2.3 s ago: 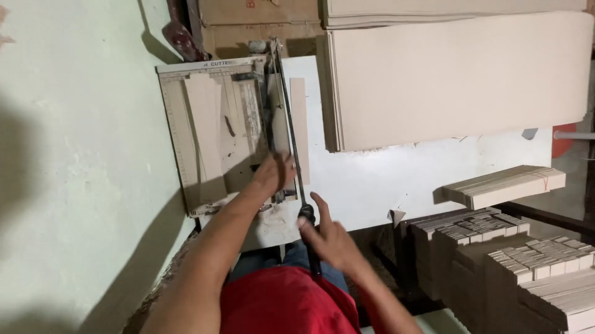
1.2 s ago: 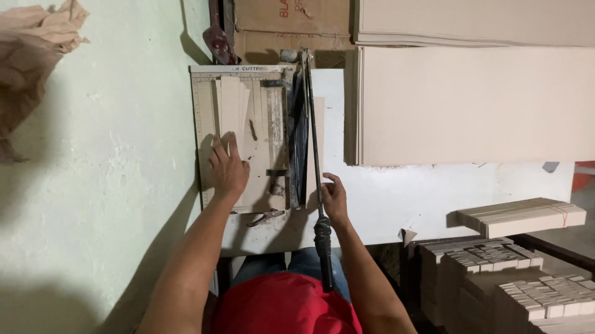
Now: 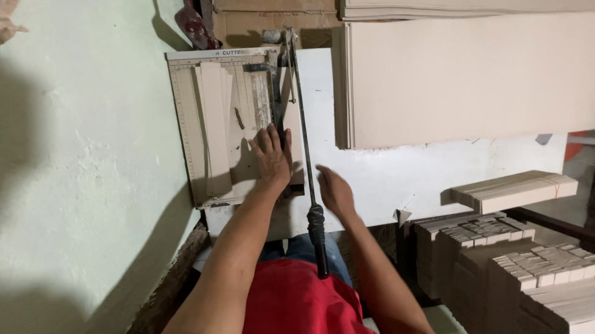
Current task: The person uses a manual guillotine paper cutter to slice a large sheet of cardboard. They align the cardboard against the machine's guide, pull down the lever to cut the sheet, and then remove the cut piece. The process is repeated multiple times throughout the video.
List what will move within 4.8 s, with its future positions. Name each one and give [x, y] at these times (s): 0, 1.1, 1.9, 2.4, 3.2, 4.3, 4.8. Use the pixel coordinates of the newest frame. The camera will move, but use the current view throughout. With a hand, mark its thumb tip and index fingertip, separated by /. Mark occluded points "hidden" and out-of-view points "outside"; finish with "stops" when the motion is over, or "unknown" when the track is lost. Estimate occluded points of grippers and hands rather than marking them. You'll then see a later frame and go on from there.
guillotine cutter lever with black handle: [308, 167] [312, 188] [305, 171] stops
narrow cardboard strip: [293, 125] [293, 133] [215, 134] [215, 125] stops
left hand: [288, 169]/[288, 131] [302, 180]/[297, 181] [198, 105]/[195, 97] [234, 150]/[194, 136] [226, 169]/[200, 156] [368, 144]/[356, 121] [365, 145]/[349, 134]
right hand: [319, 175]/[316, 165] [318, 247]/[327, 213] [354, 224]/[361, 209] [312, 206]/[316, 183] [297, 210]/[307, 188] [399, 166]/[405, 160] [407, 146]/[405, 145]

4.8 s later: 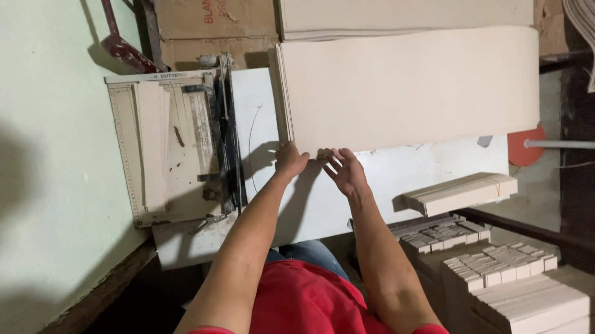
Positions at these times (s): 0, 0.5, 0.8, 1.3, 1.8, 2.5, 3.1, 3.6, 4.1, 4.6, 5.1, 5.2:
guillotine cutter lever with black handle: [238, 172] [238, 172] [238, 172] [238, 172] [238, 172] [238, 172] [238, 172] [238, 172] [238, 172] [242, 167] [241, 184] [247, 182]
large beige cardboard sheet: [411, 91] [413, 91] [417, 90] [425, 95] [398, 149] [374, 142] [353, 127] [351, 124] [341, 124] [339, 127] [344, 129] [344, 129]
narrow cardboard strip: hidden hidden hidden hidden hidden hidden hidden hidden hidden hidden [235, 141] [224, 150]
left hand: [307, 154]/[293, 144] [302, 152]/[295, 149] [305, 144]/[299, 141] [320, 169]/[324, 170] [192, 219]/[196, 216] [197, 215]/[202, 209] [223, 181]/[219, 156] [228, 181]/[224, 148] [225, 179]/[225, 146] [225, 178]/[224, 145] [242, 180]/[239, 185] [234, 197]/[229, 198]
right hand: [338, 150]/[339, 150] [338, 151]/[349, 152] [342, 149]/[352, 153] [368, 154]/[372, 163] [313, 202]/[318, 209] [290, 199]/[296, 200] [285, 185]/[287, 188] [286, 185]/[285, 189] [278, 188]/[281, 198] [239, 239]/[250, 211] [232, 231]/[247, 209] [254, 218]/[258, 211]

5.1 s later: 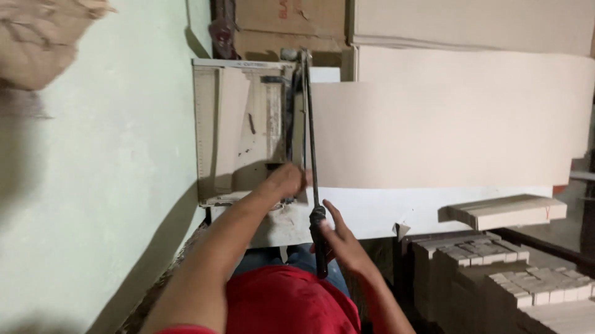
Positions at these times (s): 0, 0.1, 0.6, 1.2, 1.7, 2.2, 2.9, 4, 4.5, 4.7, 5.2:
guillotine cutter lever with black handle: [314, 176] [313, 175] [313, 175] [313, 175] [313, 175] [307, 152] [312, 176] [312, 176] [312, 176] [308, 165] [314, 174]
large beige cardboard sheet: [442, 135] [442, 135] [447, 134] [431, 136] [429, 132] [438, 132] [438, 132] [426, 137] [427, 135] [428, 134] [439, 135]
narrow cardboard strip: [298, 135] [286, 142] [232, 127] [229, 121] [229, 121] [229, 121] [229, 121] hidden hidden hidden hidden
narrow cardboard strip: hidden hidden hidden hidden hidden [299, 124] [255, 136] [230, 121] stops
left hand: [308, 172]/[301, 177] [296, 188]/[290, 189] [250, 158]/[246, 136] [278, 155]/[271, 124] [290, 168]/[290, 137] [291, 172]/[295, 136] [258, 185]/[257, 193] [268, 148]/[264, 120] [293, 173]/[294, 134] [292, 172]/[294, 134] [297, 177]/[305, 154]
right hand: [324, 219]/[326, 200] [336, 209]/[329, 204] [369, 181]/[368, 188] [347, 185]/[347, 186] [334, 185]/[331, 193] [304, 226]/[314, 200] [346, 198]/[346, 200] [345, 183]/[344, 189] [317, 200]/[320, 197] [298, 229]/[313, 206] [308, 223]/[325, 202]

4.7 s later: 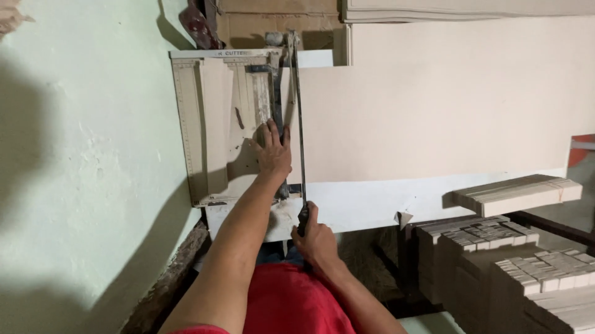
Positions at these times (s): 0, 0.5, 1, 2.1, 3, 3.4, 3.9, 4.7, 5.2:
guillotine cutter lever with black handle: [301, 160] [306, 172] stops
large beige cardboard sheet: [428, 122] [440, 123] [440, 123] [416, 117] [432, 123] [432, 123] [437, 123] [417, 127] [413, 119]
narrow cardboard strip: hidden [291, 123] [225, 131] [216, 119] [216, 119] [216, 119] hidden hidden hidden
narrow cardboard strip: hidden hidden hidden hidden [290, 120] [258, 138] [215, 127] [215, 121] [215, 121]
left hand: [285, 168]/[285, 128] [290, 174]/[297, 149] [242, 184]/[238, 191] [291, 168]/[286, 127] [289, 172]/[295, 140] [278, 190]/[273, 192] [243, 158]/[222, 126] [252, 154]/[243, 123] [288, 172]/[286, 131]
right hand: [293, 229]/[308, 205] [300, 228]/[318, 201] [350, 188]/[352, 191] [343, 174]/[340, 178] [293, 234]/[315, 204] [325, 214]/[323, 204] [363, 173]/[365, 179] [349, 180]/[349, 183] [338, 177]/[334, 187]

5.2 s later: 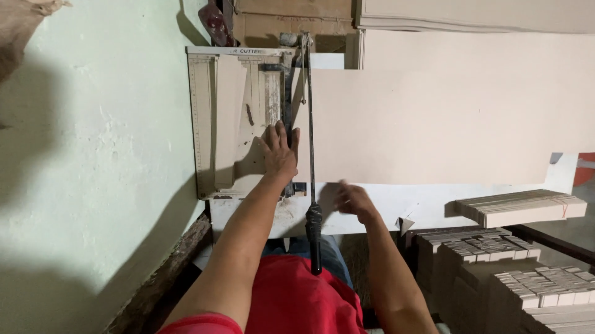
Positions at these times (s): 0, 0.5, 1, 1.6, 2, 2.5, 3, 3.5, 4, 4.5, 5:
guillotine cutter lever with black handle: [312, 167] [307, 149] [315, 171] [315, 171] [315, 171] [311, 165] [309, 152] [314, 171] [314, 171] [314, 171] [310, 154]
large beige cardboard sheet: [421, 126] [430, 130] [430, 130] [436, 137] [415, 130] [415, 128] [428, 133] [428, 133] [412, 132] [410, 127] [420, 130]
narrow cardboard strip: hidden [298, 124] [297, 134] [232, 117] [228, 116] [228, 116] [228, 116] [228, 116] hidden hidden hidden
narrow cardboard strip: hidden hidden hidden hidden hidden hidden [300, 126] [279, 135] [231, 110] stops
left hand: [295, 171]/[296, 131] [292, 170]/[296, 131] [308, 176]/[294, 193] [246, 166]/[247, 158] [295, 173]/[293, 139] [287, 171]/[296, 133] [292, 170]/[295, 133] [286, 188]/[281, 193] [244, 160]/[248, 158] [299, 172]/[295, 132] [296, 173]/[297, 132]
right hand: [343, 180]/[338, 189] [301, 223]/[313, 202] [326, 213]/[324, 201] [369, 185]/[367, 193] [344, 178]/[343, 184] [290, 233]/[318, 198] [305, 224]/[315, 196] [358, 186]/[358, 189] [347, 183]/[347, 187] [325, 190]/[326, 195] [304, 228]/[316, 201]

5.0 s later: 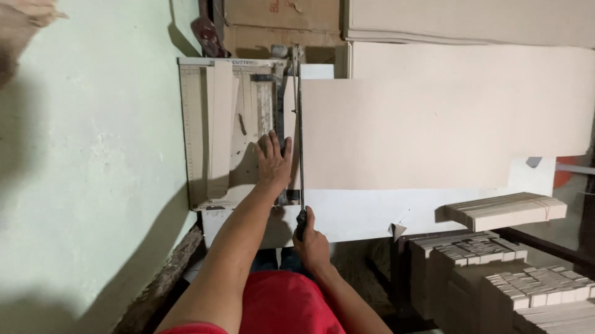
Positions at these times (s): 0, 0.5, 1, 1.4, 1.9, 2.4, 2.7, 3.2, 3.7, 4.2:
guillotine cutter lever with black handle: [301, 160] [306, 177] [305, 177] [305, 177] [305, 177] [305, 177] [303, 171] [308, 168] [304, 176] [304, 176]
large beige cardboard sheet: [407, 134] [407, 134] [411, 133] [411, 134] [407, 150] [394, 142] [394, 137] [413, 153] [413, 153] [400, 153]
narrow cardboard strip: [291, 130] [287, 136] [230, 127] [217, 123] [221, 126] [221, 126] [221, 126] [221, 126] [221, 126] hidden
narrow cardboard strip: hidden hidden hidden hidden hidden hidden hidden [301, 142] [289, 143] [219, 119]
left hand: [287, 179]/[287, 138] [286, 177]/[290, 144] [258, 186]/[258, 188] [230, 174]/[233, 170] [267, 176]/[266, 168] [293, 181]/[286, 145] [286, 179]/[284, 145] [286, 179]/[286, 144] [293, 183]/[301, 179] [234, 171]/[240, 159]
right hand: [297, 234]/[308, 207] [296, 238]/[314, 210] [314, 147]/[305, 148] [322, 164]/[314, 164] [364, 195]/[365, 203] [341, 190]/[339, 195] [294, 242]/[313, 210] [300, 234]/[310, 209] [339, 210]/[330, 203] [355, 194]/[353, 203]

